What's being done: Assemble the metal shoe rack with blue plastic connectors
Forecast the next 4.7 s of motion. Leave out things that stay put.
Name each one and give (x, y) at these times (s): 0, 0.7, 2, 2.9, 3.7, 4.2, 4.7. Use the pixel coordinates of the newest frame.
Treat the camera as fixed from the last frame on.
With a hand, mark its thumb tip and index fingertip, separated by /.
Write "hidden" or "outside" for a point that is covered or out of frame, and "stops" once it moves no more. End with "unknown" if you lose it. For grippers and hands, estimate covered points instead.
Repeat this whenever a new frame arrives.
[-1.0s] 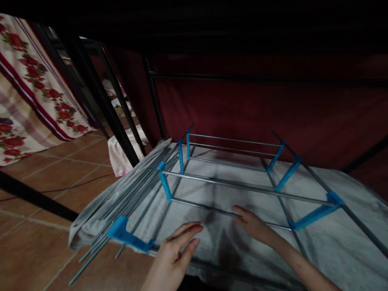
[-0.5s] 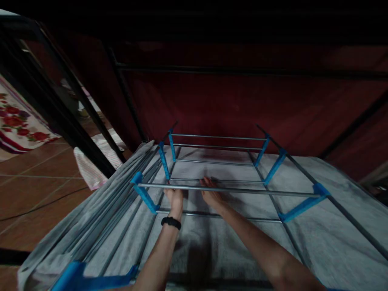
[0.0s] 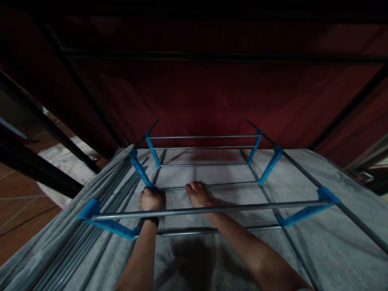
left hand: (155, 192)/(152, 191) (155, 193)/(155, 192) (158, 190)/(157, 189) (161, 192)/(149, 190) (161, 190)/(152, 188) (161, 191)/(152, 189) (167, 187)/(162, 185)

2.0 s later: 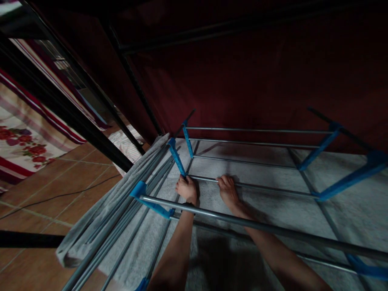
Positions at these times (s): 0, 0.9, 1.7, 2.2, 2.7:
left hand: (187, 178)/(186, 177) (189, 180)/(180, 176) (190, 179)/(182, 175) (190, 180)/(182, 177) (195, 177)/(191, 174)

